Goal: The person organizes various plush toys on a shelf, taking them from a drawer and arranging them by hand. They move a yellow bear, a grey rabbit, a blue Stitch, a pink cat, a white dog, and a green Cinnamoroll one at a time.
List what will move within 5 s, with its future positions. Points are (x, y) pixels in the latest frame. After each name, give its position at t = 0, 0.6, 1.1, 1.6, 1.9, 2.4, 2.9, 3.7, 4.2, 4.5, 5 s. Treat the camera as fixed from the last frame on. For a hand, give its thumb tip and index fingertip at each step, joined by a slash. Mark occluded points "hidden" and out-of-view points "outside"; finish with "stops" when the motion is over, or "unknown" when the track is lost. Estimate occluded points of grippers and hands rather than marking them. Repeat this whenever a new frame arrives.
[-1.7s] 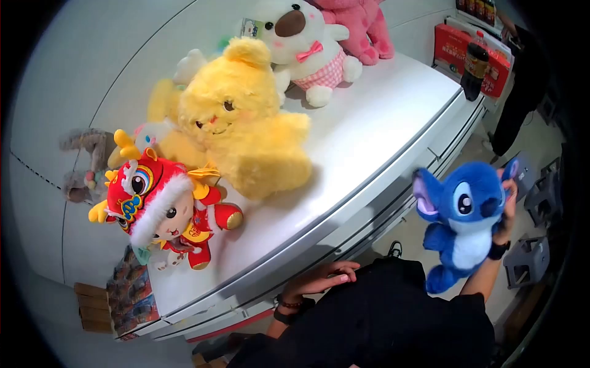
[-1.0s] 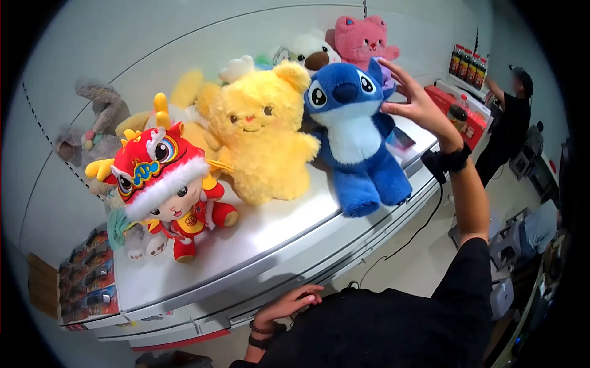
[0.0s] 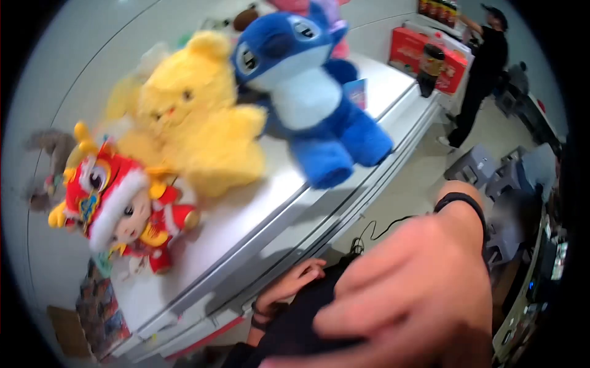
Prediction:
red dragon-hat doll: (127, 210) (127, 210) (127, 210) (127, 210) (129, 207) (229, 330) (266, 268) (210, 269) (190, 249) (191, 246) (197, 250)
left hand: (314, 271)/(322, 264) (274, 281)/(279, 273) (232, 314)/(241, 302) (168, 303)/(156, 286) (177, 279)/(158, 265) (204, 320)/(197, 319) (258, 312)/(254, 306) (218, 307)/(213, 301) (220, 304)/(206, 301) (219, 304)/(205, 301) (216, 306)/(207, 300)
right hand: (354, 329)/(278, 348) (301, 263)/(289, 257) (297, 244)/(294, 249) (295, 244)/(294, 250) (298, 243)/(295, 249) (306, 248)/(304, 246) (292, 272)/(289, 264) (223, 265)/(219, 253) (192, 253)/(186, 244) (191, 250)/(186, 240) (199, 247)/(193, 238)

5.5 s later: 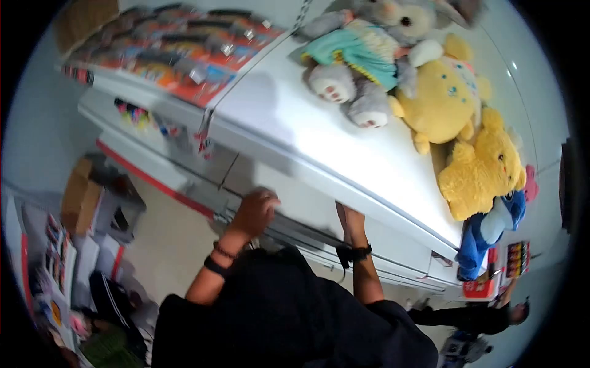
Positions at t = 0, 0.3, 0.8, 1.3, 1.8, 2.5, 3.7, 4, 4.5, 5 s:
fluffy yellow bear plush: (481, 168) (481, 168) (481, 168) (481, 168) (480, 170) (403, 252) (361, 168) (347, 167) hidden hidden
left hand: (272, 206)/(276, 199) (326, 244)/(342, 244) (382, 163)/(398, 137) (396, 175)/(404, 155) (454, 220)/(456, 208) (347, 290)/(344, 284) (247, 243)/(250, 241) (229, 239)/(234, 237) (266, 245)/(272, 245) (368, 173)/(380, 148)
right hand: (341, 201)/(345, 194) (342, 207)/(341, 204) (345, 205)/(347, 201) (353, 204)/(355, 197) (352, 216)/(355, 205) (339, 232)/(338, 216) (378, 175)/(379, 167) (376, 169)/(378, 163) (365, 229)/(366, 225) (362, 235)/(362, 231)

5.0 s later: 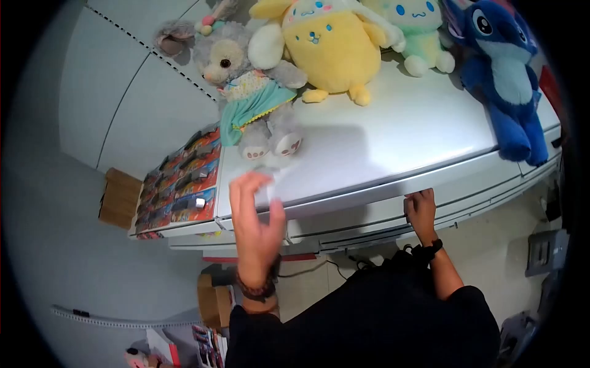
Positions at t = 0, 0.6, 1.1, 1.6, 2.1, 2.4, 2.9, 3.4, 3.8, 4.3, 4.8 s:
round yellow plush with white hood: (330, 48) (330, 48) (339, 55) (343, 323) (371, 248) (395, 228) (398, 133) hidden hidden hidden hidden
green Cinnamoroll plush: (417, 29) (417, 29) (417, 29) (417, 29) (417, 29) (417, 29) (417, 29) (417, 29) (417, 29) (410, 30) (370, 152)
left hand: (276, 201)/(267, 180) (365, 96)/(353, 62) (338, 46)/(321, 14) (363, 282)/(307, 252) (374, 258)/(361, 244) (378, 255)/(367, 250) (353, 274)/(353, 272) (351, 258)/(351, 257) (392, 198)/(382, 184) (433, 87)/(435, 66) (368, 213)/(328, 161)
right hand: (413, 199)/(411, 196) (412, 210)/(413, 200) (416, 210)/(415, 202) (414, 213)/(411, 203) (408, 262)/(388, 215) (415, 212)/(402, 207) (419, 127)/(414, 126) (451, 173)/(451, 165) (453, 172)/(456, 161) (461, 169)/(462, 165) (456, 167)/(454, 163)

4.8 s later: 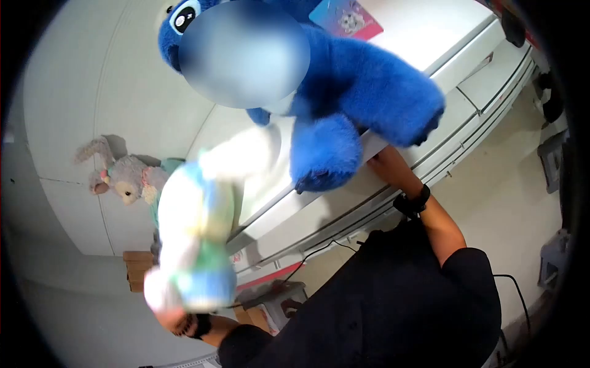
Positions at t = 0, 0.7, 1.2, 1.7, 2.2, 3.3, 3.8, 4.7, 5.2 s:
blue Stitch plush: (300, 78) (300, 78) (300, 78) (300, 78) (300, 78) (283, 187) (371, 257) (276, 228) (261, 252)
green Cinnamoroll plush: (201, 230) (314, 239) (374, 140) hidden hidden hidden hidden hidden hidden
left hand: (195, 279)/(171, 254) (309, 289)/(301, 280) (358, 241)/(366, 221) (321, 257)/(323, 247) (261, 238)/(209, 212) (185, 243)/(190, 240) (303, 275)/(300, 270) (258, 254)/(239, 247) (245, 267)/(240, 255)
right hand: (368, 154)/(366, 149) (366, 205)/(364, 203) (388, 154)/(385, 122) (364, 94)/(370, 75) (398, 128)/(396, 125) (395, 127)/(394, 129) (364, 245)/(351, 234) (280, 229)/(280, 228) (292, 228)/(294, 227)

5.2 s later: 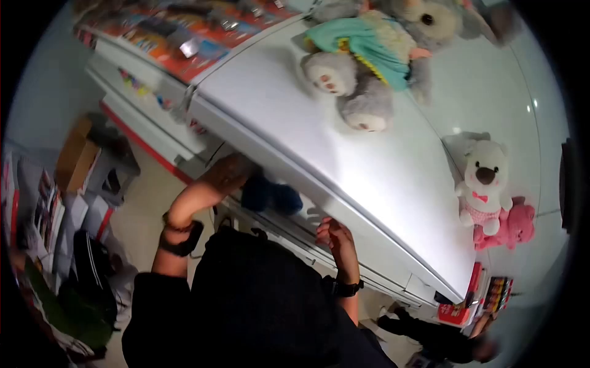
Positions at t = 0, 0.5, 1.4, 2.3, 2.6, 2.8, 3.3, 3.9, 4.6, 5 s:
grey rabbit plush in teal dress: (383, 51) (383, 51) (349, 266) (339, 247) (339, 202) (333, 213) (331, 250) (361, 240) stops
white dog plush in pink checked shorts: (483, 186) (483, 186) (483, 186) (483, 186) (483, 186) (483, 186) (483, 186) (483, 189) (405, 310) (381, 297)
left hand: (244, 187)/(246, 163) (345, 104)/(361, 74) (317, 296)/(340, 286) (264, 271)/(276, 241) (252, 261)/(261, 248) (255, 260)/(262, 251) (316, 254)/(334, 237) (339, 238)/(341, 237) (348, 282)/(350, 274) (367, 290)/(366, 268)
right hand: (332, 228)/(324, 222) (333, 240)/(326, 233) (355, 258)/(355, 244) (334, 248)/(337, 237) (350, 217)/(351, 209) (365, 221)/(364, 216) (371, 270)/(367, 262) (487, 210)/(508, 183) (402, 333)/(417, 315) (382, 319)/(395, 290)

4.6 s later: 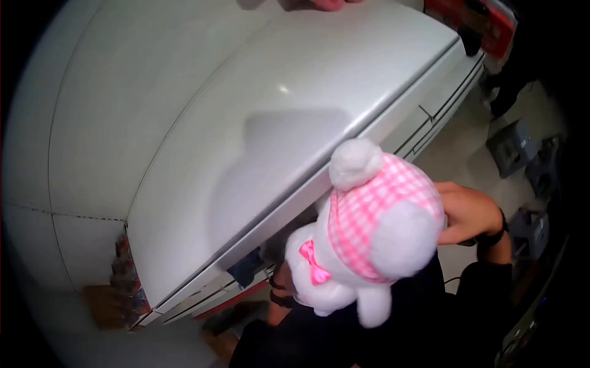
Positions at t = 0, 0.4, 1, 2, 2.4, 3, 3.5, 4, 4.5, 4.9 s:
white dog plush in pink checked shorts: (360, 239) (368, 215) (328, 166) (323, 173) stops
pink cat plush: (330, 4) (330, 4) (330, 4) (330, 4) outside (452, 24) (406, 121) (357, 102) (373, 108) (373, 108)
left hand: (323, 252)/(330, 234) (330, 248)/(325, 217) (305, 210)/(315, 201) (309, 219)/(317, 216) (306, 227)/(314, 222) (320, 221)/(331, 219) (360, 218)/(367, 216) (336, 244)/(342, 237) (331, 246)/(339, 239) (318, 257)/(323, 248)
right hand: (425, 240)/(403, 205) (417, 219)/(396, 167) (351, 179)/(343, 156) outside outside (466, 33)/(453, 19) (428, 139)/(426, 120) (357, 63)/(358, 54) (393, 134)/(385, 121) (393, 138)/(385, 125)

